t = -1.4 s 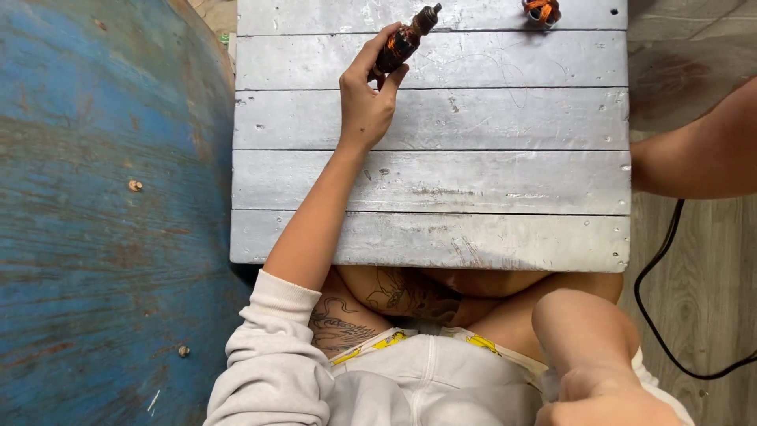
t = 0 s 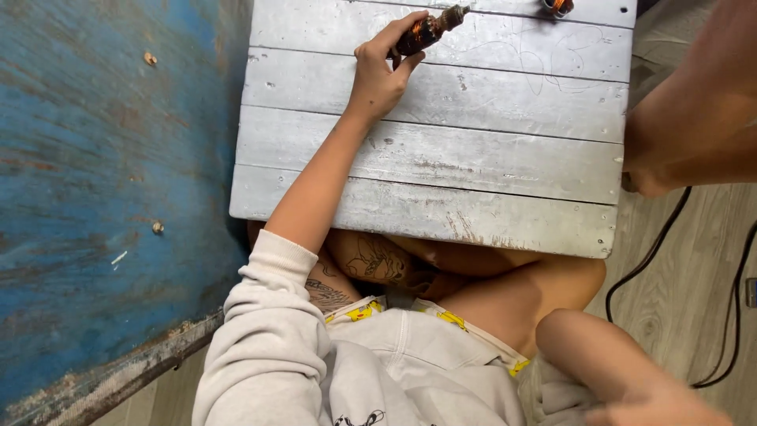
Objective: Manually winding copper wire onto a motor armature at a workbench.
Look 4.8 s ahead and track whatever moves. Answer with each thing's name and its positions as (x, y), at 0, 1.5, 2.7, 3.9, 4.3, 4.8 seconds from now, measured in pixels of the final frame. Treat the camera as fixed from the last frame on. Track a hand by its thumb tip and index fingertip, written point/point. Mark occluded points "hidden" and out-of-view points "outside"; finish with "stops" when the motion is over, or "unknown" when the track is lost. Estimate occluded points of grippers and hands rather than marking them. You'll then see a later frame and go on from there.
motor armature with copper windings: (421, 34) (408, 8) (458, 62) (453, 52) (439, 34) (423, 12)
left hand: (423, 56)/(428, 14) (417, 35)/outside (443, 54)/(462, 17) (434, 39)/(469, 12) (441, 49)/(453, 10) (422, 28)/outside
right hand: (660, 372)/(645, 375) (430, 42)/outside (480, 34)/(477, 29) (475, 25)/(472, 20) (475, 31)/(468, 41) (466, 73)/(462, 35)

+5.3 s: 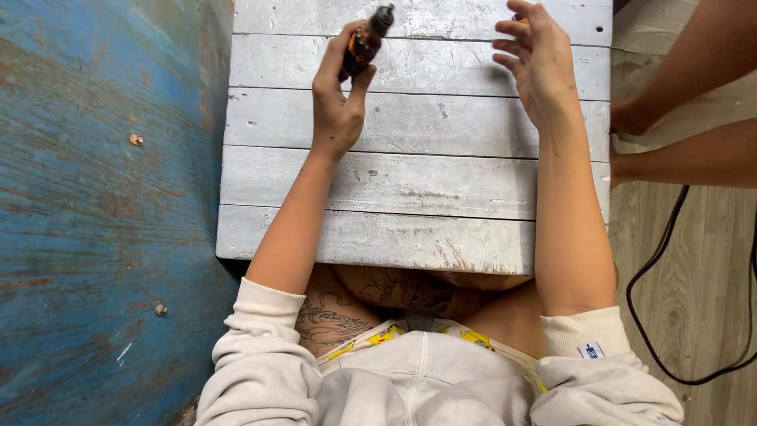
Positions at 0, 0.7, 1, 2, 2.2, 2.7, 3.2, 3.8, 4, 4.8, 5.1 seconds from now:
motor armature with copper windings: (363, 45) (337, 36) (246, 20) (228, 20) (262, 23) (394, 64) (397, 62) (434, 110) (457, 133) (404, 70) (410, 86)
left hand: (377, 65)/(366, 25) (359, 53)/(332, 9) (270, 29)/(250, 3) (253, 30)/(228, 2) (286, 31)/outside (392, 77)/(390, 40) (392, 87)/(397, 44) (416, 106)/(425, 90) (439, 124)/(449, 106) (377, 72)/(393, 47) (395, 84)/(403, 65)
right hand: (542, 12)/(509, 6) (452, 76)/(462, 10) (527, 51)/(525, 50) (663, 49)/(640, 64) (623, 73)/(629, 27) (424, 68)/(424, 43) (408, 100)/(403, 91) (459, 86)/(451, 86) (470, 82)/(467, 82) (426, 109)/(422, 114) (440, 95)/(435, 95)

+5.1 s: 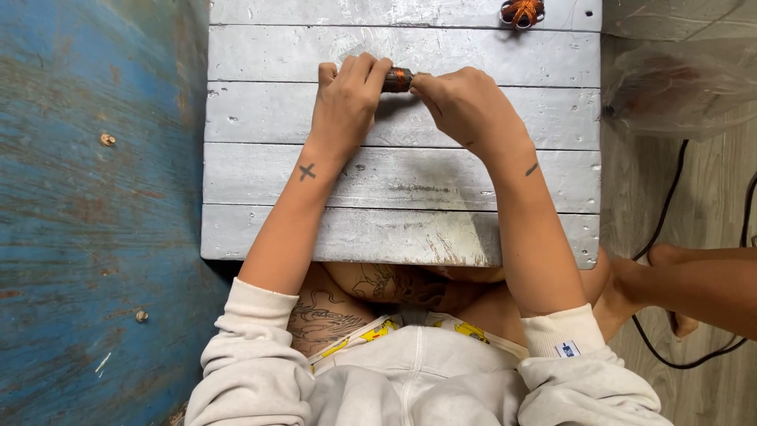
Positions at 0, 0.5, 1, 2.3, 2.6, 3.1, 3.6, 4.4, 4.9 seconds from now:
motor armature with copper windings: (394, 80) (423, 113) (387, 67) (433, 135) (383, 84) (402, 99) (412, 95) (402, 96) (404, 105)
left hand: (378, 79)/(386, 59) (411, 100)/(425, 81) (396, 86)/(393, 48) (420, 127)/(430, 107) (391, 93)/(384, 64) (390, 106)/(398, 81) (417, 105)/(412, 75) (379, 100)/(395, 79) (406, 122)/(394, 85)
right hand: (425, 91)/(420, 91) (440, 90)/(435, 84) (409, 99)/(404, 104) (453, 75)/(444, 80) (414, 106)/(405, 115) (437, 97)/(426, 100) (431, 103)/(424, 118) (421, 110)/(429, 123) (419, 88)/(419, 97)

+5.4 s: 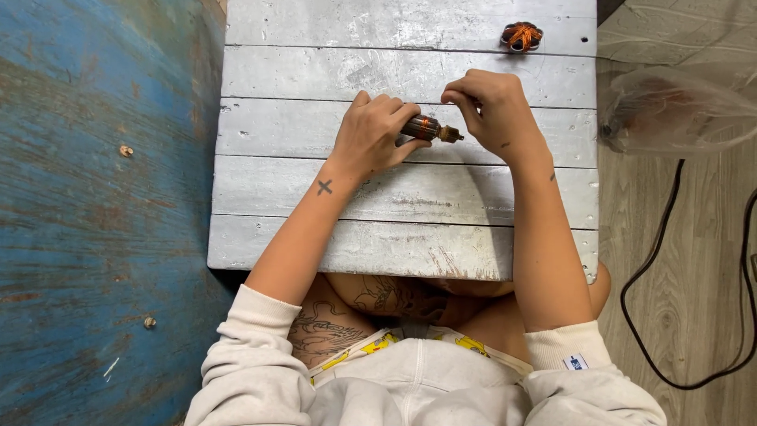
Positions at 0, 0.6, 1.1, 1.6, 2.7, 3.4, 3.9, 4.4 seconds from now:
motor armature with copper windings: (420, 127) (425, 131) (417, 115) (380, 82) (394, 94) (399, 105) (395, 101) (391, 97)
thin copper wire strand: hidden hidden hidden hidden hidden (420, 103) (437, 91) (431, 91)
left hand: (428, 141)/(415, 113) (431, 152)/(434, 113) (428, 133)/(423, 97) (395, 102)/(391, 70) (399, 113)/(409, 93) (398, 119)/(416, 100) (392, 114)/(414, 98) (387, 108)/(409, 91)
right hand: (449, 95)/(444, 98) (447, 104)/(443, 106) (443, 99)/(441, 117) (440, 101)/(427, 94) (446, 87)/(443, 62) (426, 101)/(428, 97) (452, 81)/(450, 85) (445, 91)/(444, 84)

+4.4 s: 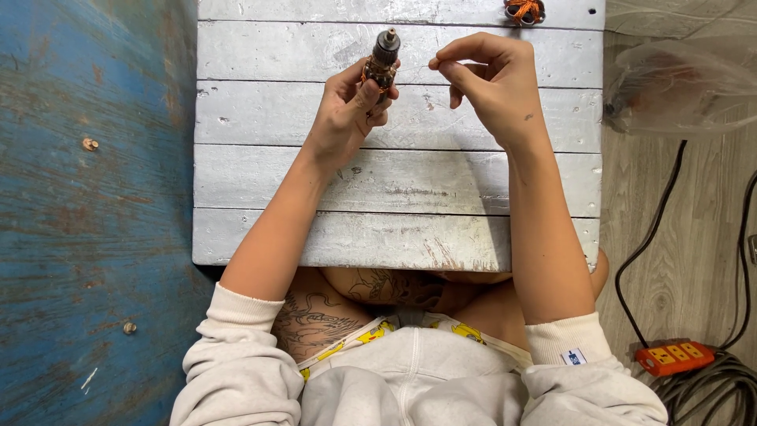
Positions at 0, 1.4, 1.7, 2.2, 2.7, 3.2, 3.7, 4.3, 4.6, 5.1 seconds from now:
thin copper wire strand: (423, 66) (424, 79) (424, 86) (429, 70) stops
left hand: (375, 87)/(398, 67) (376, 90)/(401, 73) (371, 84)/(400, 70) (360, 77)/(399, 65) (363, 79)/(404, 66) (364, 81)/(402, 69) (364, 80)/(401, 66) (354, 73)/(395, 60) (357, 75)/(397, 62) (363, 78)/(402, 67)
right hand: (439, 67)/(438, 58) (432, 81)/(436, 76) (435, 92)/(438, 88) (441, 64)/(447, 72) (442, 72)/(448, 62) (449, 62)/(442, 70) (443, 71)/(445, 70) (440, 62)/(442, 66) (437, 70)/(438, 71) (439, 67)/(440, 65)

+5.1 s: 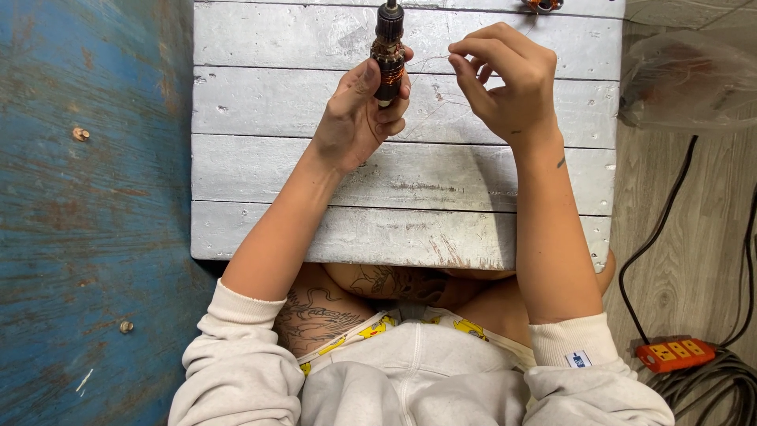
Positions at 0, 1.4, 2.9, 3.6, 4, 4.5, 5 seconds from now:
motor armature with copper windings: (388, 67) (381, 64) (380, 69) (376, 59) (365, 49) stops
thin copper wire strand: (439, 58) (435, 75) (409, 74) (417, 73) (406, 74) hidden hidden
left hand: (370, 65)/(412, 53) (364, 61)/(404, 50) (365, 66)/(402, 52) (362, 57)/(398, 40) (350, 46)/(389, 32) (346, 46)/(387, 30) (342, 47)/(382, 29)
right hand: (451, 54)/(452, 52) (466, 76)/(459, 88) (421, 84)/(420, 63) (433, 70)/(433, 75) (425, 68)/(414, 75) (437, 53)/(427, 54) (440, 50)/(432, 47)

